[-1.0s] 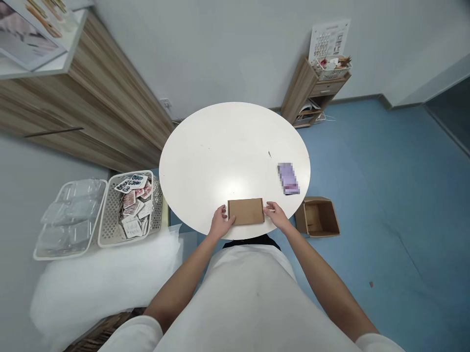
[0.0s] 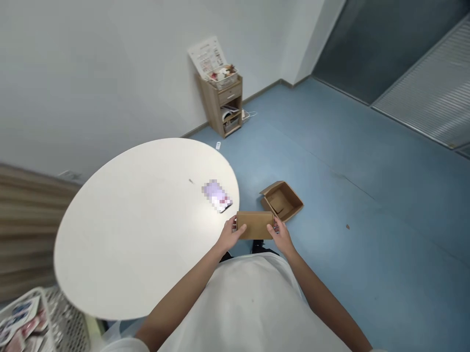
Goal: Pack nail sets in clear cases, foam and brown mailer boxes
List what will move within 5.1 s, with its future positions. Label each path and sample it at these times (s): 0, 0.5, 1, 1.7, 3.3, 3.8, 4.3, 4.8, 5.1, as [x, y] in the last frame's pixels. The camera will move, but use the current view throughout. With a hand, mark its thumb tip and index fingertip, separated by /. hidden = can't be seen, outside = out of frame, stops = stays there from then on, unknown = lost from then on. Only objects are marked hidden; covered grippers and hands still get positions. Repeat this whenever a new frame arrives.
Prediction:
brown cardboard mailer box: [255, 225] [287, 208] [283, 208] stops
card of pink press-on nails: hidden hidden hidden hidden outside [22, 351] [42, 343] [150, 283] [162, 273]
left hand: [244, 225]/[238, 216] [296, 199]/[288, 193] [256, 225]/[251, 216] [145, 317]/[146, 309] outside/[26, 351] outside outside/[35, 344] [135, 285]/[143, 276] [147, 275]/[154, 267]
right hand: [269, 226]/[271, 217] [309, 210]/[319, 206] [276, 215]/[278, 206] [152, 302]/[154, 295] outside/[16, 340] [26, 344]/[32, 332] [37, 344]/[53, 326] [157, 288]/[166, 273] [171, 280]/[177, 270]

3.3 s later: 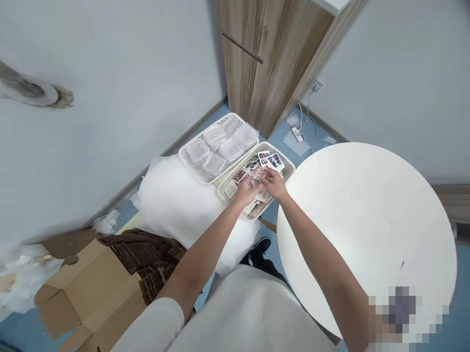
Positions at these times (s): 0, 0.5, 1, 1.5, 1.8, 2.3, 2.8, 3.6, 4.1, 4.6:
card of pink press-on nails: [255, 174] [257, 178] [296, 225] [367, 330] [384, 348] [384, 331] [372, 312] [390, 331] [383, 319] [315, 253]
left hand: [261, 186]/[254, 177] [260, 185]/[252, 175] [284, 215]/[282, 206] [364, 314]/[354, 299] [380, 330]/[370, 316] [372, 322]/[358, 309] [355, 311]/[344, 301] [379, 319]/[365, 310] [366, 306]/[356, 293] [311, 262]/[302, 239]
right hand: [261, 178]/[263, 170] [261, 178]/[263, 174] [305, 234]/[304, 226] outside/[362, 326] outside/[369, 343] [392, 344]/[379, 332] [377, 323]/[372, 310] [406, 335]/[393, 311] [378, 335]/[385, 313] [313, 261]/[316, 244]

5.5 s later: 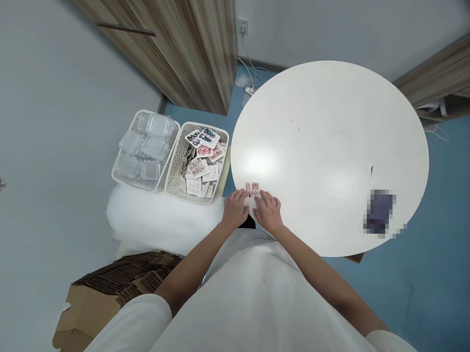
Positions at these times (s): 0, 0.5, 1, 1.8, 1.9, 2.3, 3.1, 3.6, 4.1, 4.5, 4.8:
card of pink press-on nails: [252, 190] [252, 178] stops
clear hinged plastic case: hidden hidden hidden hidden hidden hidden hidden [133, 177] [137, 174] [136, 176] [133, 196]
left hand: [247, 207]/[249, 193] [247, 196]/[248, 181] [247, 196]/[247, 181] [257, 236]/[257, 226] [260, 246]/[259, 235] [253, 267]/[251, 254] [211, 276]/[208, 259] [167, 205]/[156, 196] [149, 182]/[147, 183] [151, 183]/[149, 181] [143, 202]/[133, 197]

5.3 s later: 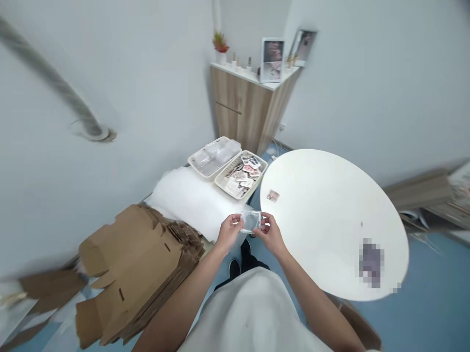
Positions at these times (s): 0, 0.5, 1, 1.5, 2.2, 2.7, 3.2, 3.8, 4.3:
clear hinged plastic case: [250, 221] [318, 259] [342, 252] [337, 238] [341, 235] [337, 239] [339, 240] [353, 244] [357, 246]
left hand: [245, 220]/[242, 216] [312, 249]/[306, 241] [333, 246]/[324, 241] [328, 235]/[319, 230] [334, 233]/[328, 228] [329, 236]/[322, 228] [333, 244]/[330, 230] [351, 259]/[345, 229] [357, 260]/[349, 232]
right hand: [255, 230]/[261, 214] [329, 264]/[326, 253] [353, 257]/[347, 246] [340, 248]/[336, 242] [345, 247]/[348, 240] [345, 252]/[348, 241] [340, 257]/[344, 241] [355, 261]/[359, 244] [358, 263]/[362, 247]

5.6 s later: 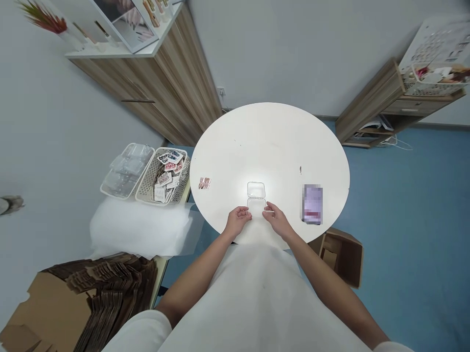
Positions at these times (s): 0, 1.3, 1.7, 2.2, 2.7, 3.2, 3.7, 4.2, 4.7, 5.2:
card of pink press-on nails: [204, 183] [204, 183] [204, 183] [204, 183] [205, 184] [206, 186] [231, 197] [256, 200] stops
left hand: [252, 215]/[248, 210] [251, 209]/[248, 201] [246, 216]/[245, 207] [199, 196]/[196, 185] [201, 191]/[202, 179] [201, 194]/[202, 181] [224, 204]/[228, 190] [250, 208]/[252, 195] [251, 209]/[253, 194] [253, 208]/[249, 196]

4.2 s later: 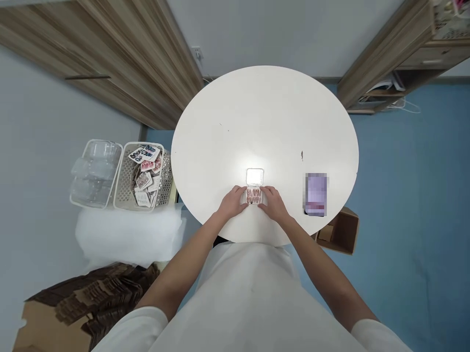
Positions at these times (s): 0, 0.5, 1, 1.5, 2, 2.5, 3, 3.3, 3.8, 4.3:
card of pink press-on nails: [253, 196] [254, 195] [253, 196] [249, 220] [245, 234] [243, 240] [247, 236] [250, 229] [263, 217] [265, 212]
clear hinged plastic case: [254, 188] [254, 188] [253, 189] [250, 211] [247, 225] [244, 235] [247, 234] [251, 226] [263, 215] [265, 211]
left hand: [247, 205]/[249, 190] [248, 205]/[249, 188] [250, 205]/[245, 191] [245, 215]/[242, 210] [236, 230]/[238, 220] [233, 233]/[238, 224] [235, 235]/[241, 235] [242, 231]/[247, 226] [255, 227]/[254, 215] [259, 221]/[257, 215]
right hand: [260, 205]/[259, 188] [261, 205]/[259, 188] [258, 204]/[263, 187] [257, 226]/[262, 206] [263, 230]/[261, 217] [258, 233]/[255, 222] [262, 232]/[259, 221] [269, 228]/[265, 213] [271, 226]/[273, 214] [274, 221]/[275, 209]

